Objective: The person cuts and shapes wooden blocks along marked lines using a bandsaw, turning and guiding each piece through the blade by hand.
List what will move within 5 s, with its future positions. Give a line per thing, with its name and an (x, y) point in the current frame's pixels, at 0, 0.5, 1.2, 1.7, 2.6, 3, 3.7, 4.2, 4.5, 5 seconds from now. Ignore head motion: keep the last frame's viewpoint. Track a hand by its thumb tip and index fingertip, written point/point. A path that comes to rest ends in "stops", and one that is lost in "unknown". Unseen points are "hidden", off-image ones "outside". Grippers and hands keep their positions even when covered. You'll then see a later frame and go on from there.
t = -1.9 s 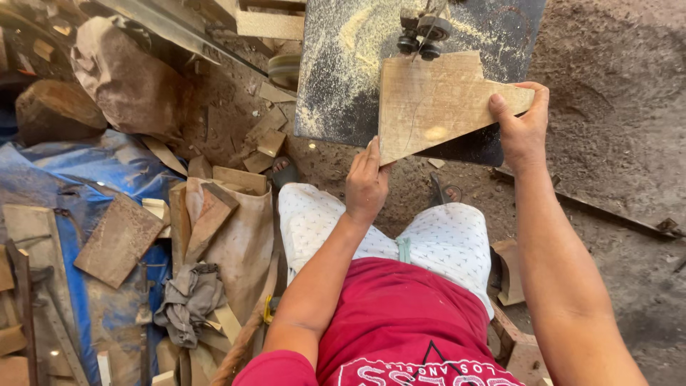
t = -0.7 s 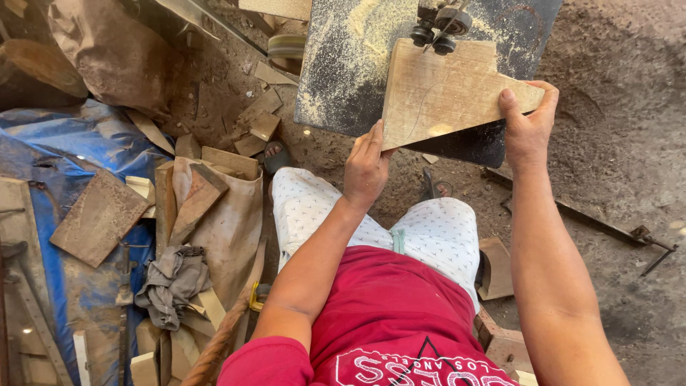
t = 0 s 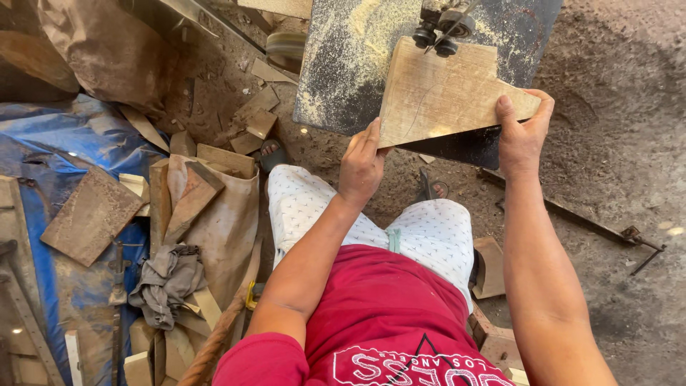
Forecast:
angular light wooden block: (443, 90) (440, 89) (439, 92) (441, 87) (437, 74) (413, 92) (428, 43) (426, 72) (428, 88) (416, 68)
left hand: (386, 146)/(377, 117) (384, 145)/(375, 116) (381, 146)/(375, 117) (383, 141)/(377, 112) (387, 143)/(379, 117) (373, 158)/(359, 131) (395, 113)/(366, 72) (378, 116)/(364, 70) (366, 107)/(368, 69) (393, 145)/(370, 104)
right hand: (504, 98)/(524, 92) (500, 97)/(520, 91) (500, 99)/(519, 93) (500, 94)/(521, 89) (496, 59)/(517, 47) (454, 111)/(491, 67) (474, 56)/(517, 9) (480, 94)/(500, 87) (459, 141)/(459, 133) (422, 151)/(419, 148)

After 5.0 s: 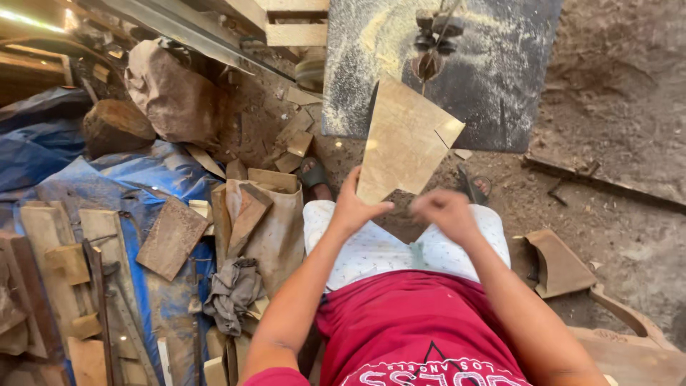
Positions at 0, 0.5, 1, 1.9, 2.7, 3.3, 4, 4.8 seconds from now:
angular light wooden block: (404, 137) (383, 116) (377, 82) (385, 96) (370, 97) (369, 91) (345, 79) (342, 61)
left hand: (388, 208)/(366, 170) (356, 171)/(331, 135) (347, 126)/(337, 65) (395, 152)/(344, 119) (391, 149)/(336, 124) (389, 142)/(334, 117) (337, 133)/(302, 73) (319, 108)/(302, 48)
right hand: (417, 210)/(416, 206) (434, 126)/(437, 112) (422, 94)/(427, 85) (425, 78)/(424, 65) (408, 71)/(407, 60) (407, 63)/(407, 51) (390, 82)/(396, 72) (385, 64)/(390, 59)

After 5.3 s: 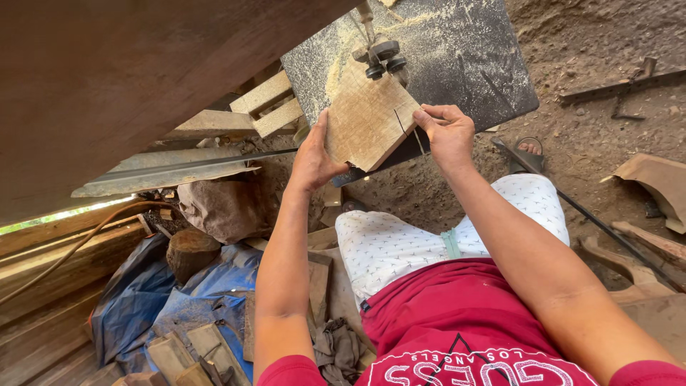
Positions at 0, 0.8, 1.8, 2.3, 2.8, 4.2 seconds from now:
angular light wooden block: (368, 116) (407, 119) (409, 120) (411, 117) (398, 118) (391, 122)
left hand: (347, 169)/(324, 107) (378, 172)/(364, 105) (376, 175)/(365, 106) (377, 171)/(364, 102) (369, 174)/(354, 106) (366, 176)/(345, 110)
right hand: (417, 114)/(421, 108) (461, 126)/(465, 120) (464, 132)/(467, 124) (467, 128)/(470, 121) (454, 129)/(458, 121) (450, 122)/(453, 116)

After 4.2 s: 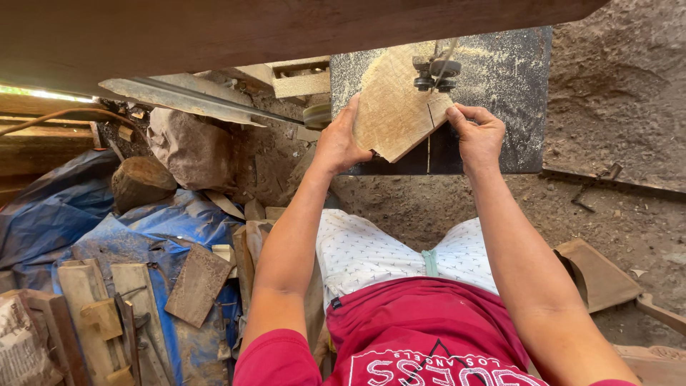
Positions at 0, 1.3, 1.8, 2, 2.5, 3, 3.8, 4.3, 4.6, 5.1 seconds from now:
angular light wooden block: (397, 107) (385, 66) (375, 42) (372, 39) (368, 79) (395, 137) (484, 176) (479, 131) (471, 118) (472, 112)
left hand: (369, 157)/(355, 92) (376, 115)/(345, 64) (378, 85)/(339, 49) (378, 82)/(338, 48) (375, 115)/(341, 82) (405, 178)/(364, 147) (431, 191)/(393, 162) (438, 187)/(428, 176) stops
right hand: (450, 111)/(453, 106) (429, 50)/(430, 47) (409, 16)/(410, 15) (405, 11)/(406, 9) outside (479, 1)/(488, 1) (518, 163)/(518, 146) (531, 154)/(534, 105) (521, 135)/(520, 82) (522, 129)/(522, 70)

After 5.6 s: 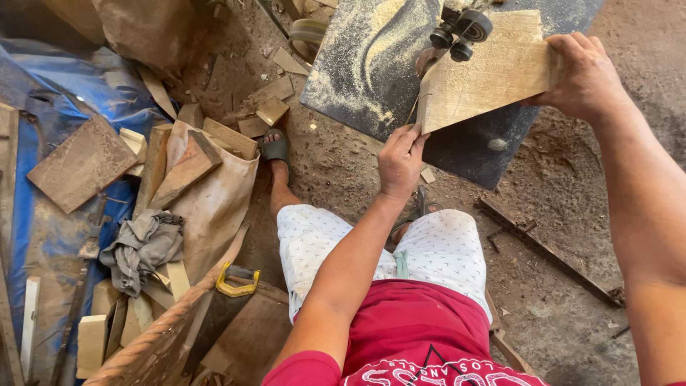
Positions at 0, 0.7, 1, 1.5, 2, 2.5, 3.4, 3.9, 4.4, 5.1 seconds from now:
angular light wooden block: (486, 71) (493, 67) (498, 66) (508, 64) (510, 65) (512, 66) (523, 65) (532, 63) stops
left hand: (427, 134)/(421, 124) (427, 124)/(421, 113) (427, 123)/(423, 111) (434, 116)/(429, 105) (427, 113)/(426, 103) (430, 108)/(427, 99) (432, 103)/(433, 92) (434, 97)/(439, 87) (434, 97)/(439, 86) (440, 96)/(443, 87)
right hand: (523, 108)/(549, 42) (524, 110)/(555, 43) (527, 114)/(561, 45) (530, 117)/(574, 51) (527, 118)/(574, 59) (526, 119)/(577, 64) (532, 118)/(590, 66) (536, 120)/(594, 71) (531, 125)/(589, 79) (538, 118)/(596, 69)

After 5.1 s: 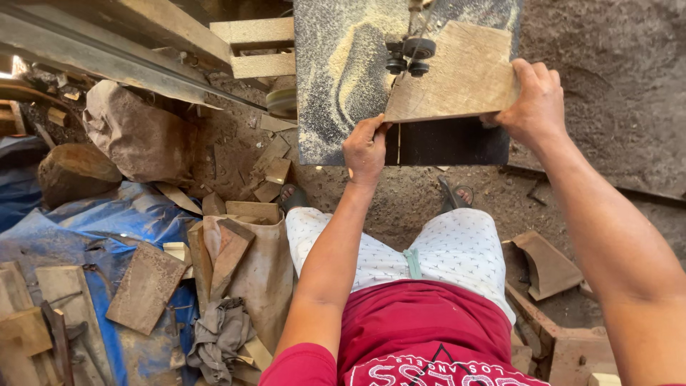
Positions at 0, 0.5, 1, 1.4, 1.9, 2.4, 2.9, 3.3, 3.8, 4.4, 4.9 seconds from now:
angular light wooden block: (456, 76) (455, 78) (451, 75) (450, 74) (444, 73) (449, 83) (444, 79) (439, 77) (437, 71) (433, 61) (439, 61)
left hand: (384, 123)/(383, 116) (384, 126)/(383, 119) (384, 130)/(380, 127) (385, 132)/(380, 130) (388, 136)/(385, 136) (387, 140)/(382, 139) (384, 137)/(381, 137) (382, 138)/(377, 139) (381, 140)/(376, 140) (380, 137)/(375, 137) (338, 109)/(340, 115)
right hand: (482, 117)/(515, 62) (484, 122)/(516, 64) (480, 117)/(512, 59) (485, 116)/(512, 55) (486, 112)/(506, 46) (485, 122)/(511, 57) (481, 120)/(504, 58) (478, 116)/(499, 51) (485, 102)/(497, 44) (479, 86)/(488, 20) (476, 80)/(522, 20)

